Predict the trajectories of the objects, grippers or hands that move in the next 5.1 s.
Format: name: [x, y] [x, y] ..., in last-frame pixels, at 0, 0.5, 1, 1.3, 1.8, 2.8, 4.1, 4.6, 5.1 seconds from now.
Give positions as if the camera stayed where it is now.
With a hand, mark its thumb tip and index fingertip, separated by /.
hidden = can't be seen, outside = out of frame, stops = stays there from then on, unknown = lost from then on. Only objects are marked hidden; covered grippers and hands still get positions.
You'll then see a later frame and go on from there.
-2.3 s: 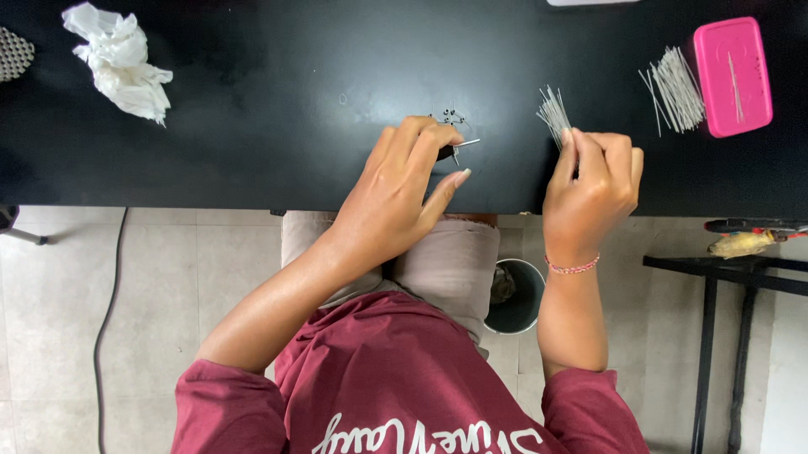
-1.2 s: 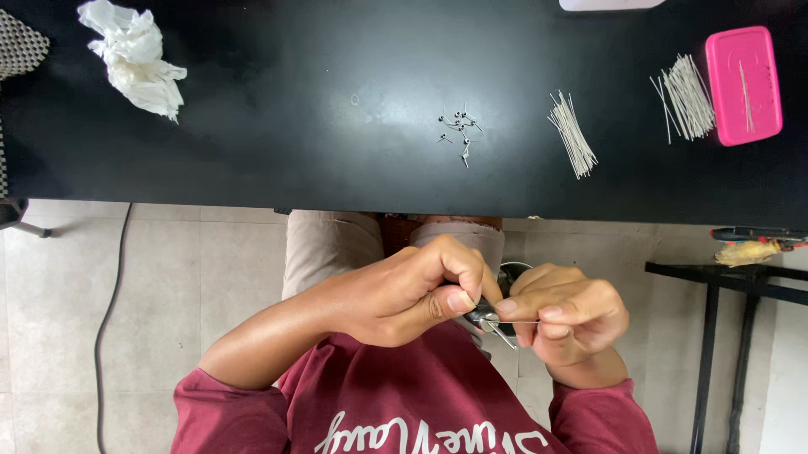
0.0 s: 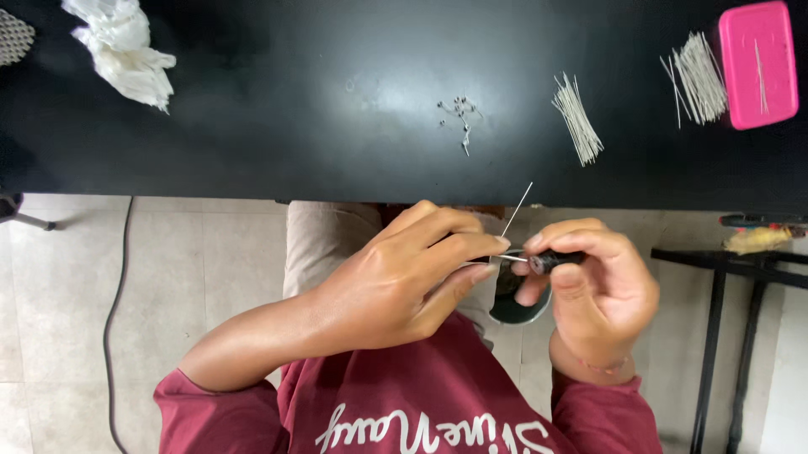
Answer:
black-handled tool with metal rod: [482, 257] [478, 254] [462, 236] [451, 232] [460, 237] [465, 246] [467, 247] [457, 240] [456, 241]
stubby black winding handle: [558, 260] [529, 260] [519, 255] [523, 264] [502, 256] [512, 267] [514, 270] [511, 269] [503, 263]
thin silver wire: [514, 214] [505, 207] [500, 296] [491, 298] hidden hidden hidden hidden hidden
left hand: [482, 267]/[499, 246] [483, 266]/[496, 246] [490, 249]/[498, 237] [479, 234]/[496, 236] [468, 234]/[486, 239] [467, 231]/[486, 240] [466, 230]/[482, 247] [465, 233]/[461, 264] [473, 236]/[480, 248]
right hand: [558, 263]/[565, 243] [518, 269]/[535, 258] [517, 211]/[514, 269] [540, 276]/[493, 231] [494, 268]/[516, 261] [513, 284]/[502, 225] [521, 294]/[508, 223] [535, 244]/[531, 210] [505, 263]/[494, 214]

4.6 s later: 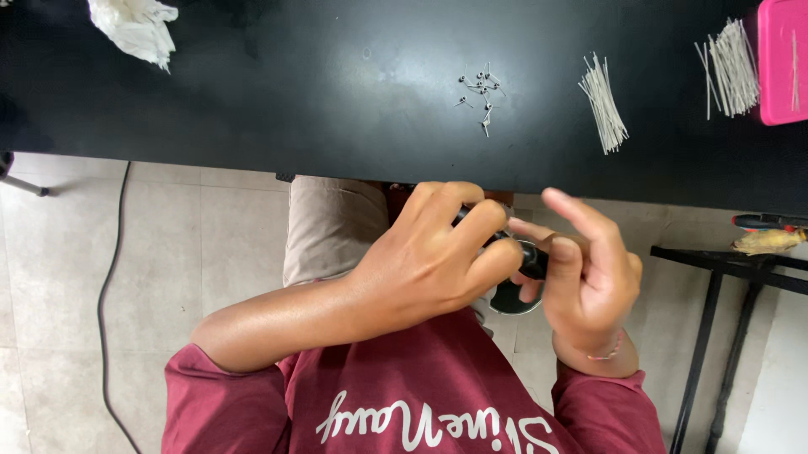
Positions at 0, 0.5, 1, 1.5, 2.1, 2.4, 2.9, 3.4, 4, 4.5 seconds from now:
black-handled tool with metal rod: [480, 227] [479, 229] [475, 227] [472, 230] [454, 236] [471, 217] [489, 180] [509, 140] [515, 289] [519, 284]
stubby black winding handle: [533, 261] [525, 255] [516, 248] [525, 268] [542, 259] [620, 216] [629, 141] [597, 229] hidden hidden
thin silver wire: hidden hidden hidden hidden hidden hidden hidden [544, 202] [554, 298] [548, 293]
left hand: [489, 220]/[483, 253] [497, 224]/[504, 238] [473, 213]/[498, 225] [491, 219]/[494, 236] [516, 264]/[538, 266] [483, 245]/[501, 172] [483, 134]/[445, 80] [522, 184]/[526, 185] [501, 268]/[502, 268] [504, 278]/[512, 271]
right hand: [562, 236]/[557, 199] [528, 255]/[518, 201] [517, 260]/[532, 247] [546, 256]/[523, 215] [577, 218]/[502, 190] [592, 228]/[626, 189] [615, 113]/[622, 119] [552, 204]/[556, 214] [586, 303]/[582, 291] [561, 307]/[562, 296]

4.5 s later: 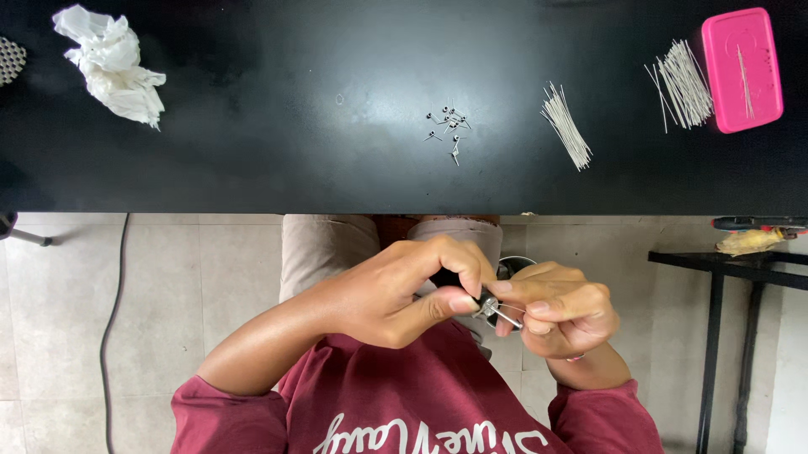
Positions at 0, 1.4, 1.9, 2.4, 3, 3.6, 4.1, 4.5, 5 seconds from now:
black-handled tool with metal rod: [480, 301] [474, 268] [446, 252] [453, 246] [442, 245] [456, 253] [438, 246] [451, 254] [445, 247]
thin silver wire: [513, 308] [491, 220] hidden hidden hidden hidden hidden hidden hidden
left hand: [465, 297]/[474, 290] [479, 278]/[491, 255] [484, 256]/[490, 246] [467, 242]/[485, 246] [478, 248]/[482, 264] [461, 240]/[483, 248] [483, 256]/[482, 265] [473, 252]/[478, 259] [464, 251]/[454, 275]
right hand: [532, 320]/[529, 309] [500, 284]/[530, 261] [517, 238]/[500, 279] [494, 280]/[519, 261] [536, 258]/[505, 244] [500, 290]/[509, 253] [535, 265]/[512, 236] [520, 279]/[490, 222] [519, 267]/[526, 235]

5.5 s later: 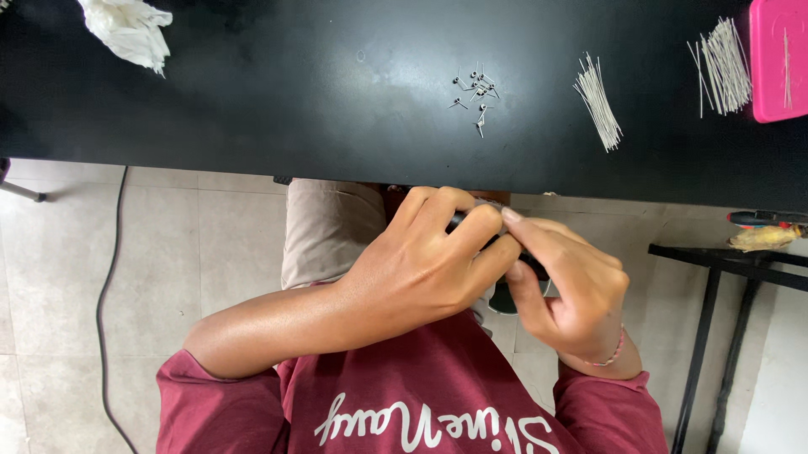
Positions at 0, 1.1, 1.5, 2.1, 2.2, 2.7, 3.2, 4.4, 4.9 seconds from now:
black-handled tool with metal rod: [467, 227] [461, 224] [445, 241] [458, 160] [460, 149] [468, 98] [495, 228] [504, 268] [507, 253]
stubby black winding handle: [533, 264] [532, 263] [540, 266] [611, 153] [614, 151] [590, 182] hidden hidden [575, 261]
thin silver wire: hidden hidden [522, 263] hidden hidden hidden [495, 103] stops
left hand: [488, 224]/[500, 236] [492, 227]/[489, 240] [526, 292]/[534, 274] [464, 147]/[451, 114] [464, 120]/[436, 81] [504, 152]/[510, 106] [489, 237]/[485, 219] [496, 277]/[534, 277] [512, 258]/[528, 239]
right hand: [519, 258]/[516, 217] [533, 255]/[518, 225] [570, 231]/[506, 194] [599, 138]/[594, 118] [598, 121]/[607, 112] [579, 140]/[578, 159] [589, 260]/[572, 245] [557, 272]/[558, 275] [590, 269]/[586, 247]

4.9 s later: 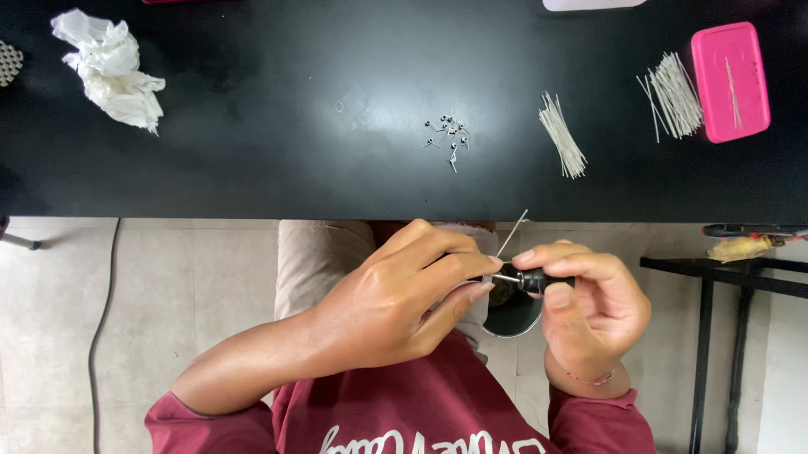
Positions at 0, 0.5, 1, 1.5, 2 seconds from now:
black-handled tool with metal rod: [477, 279] [481, 281] [449, 264] [451, 257] [438, 255]
stubby black winding handle: [545, 281] [518, 280] [509, 285] [497, 281] [504, 293]
thin silver wire: [510, 237] [491, 227] [482, 329] [503, 251] hidden
left hand: [482, 283]/[495, 265] [481, 281]/[496, 264] [473, 260]/[487, 261] [453, 251]/[472, 255] [480, 258]/[465, 279]
right hand: [558, 288]/[555, 267] [504, 291]/[534, 268] [521, 243]/[501, 293] [488, 296]/[506, 276] [523, 265]/[494, 250]

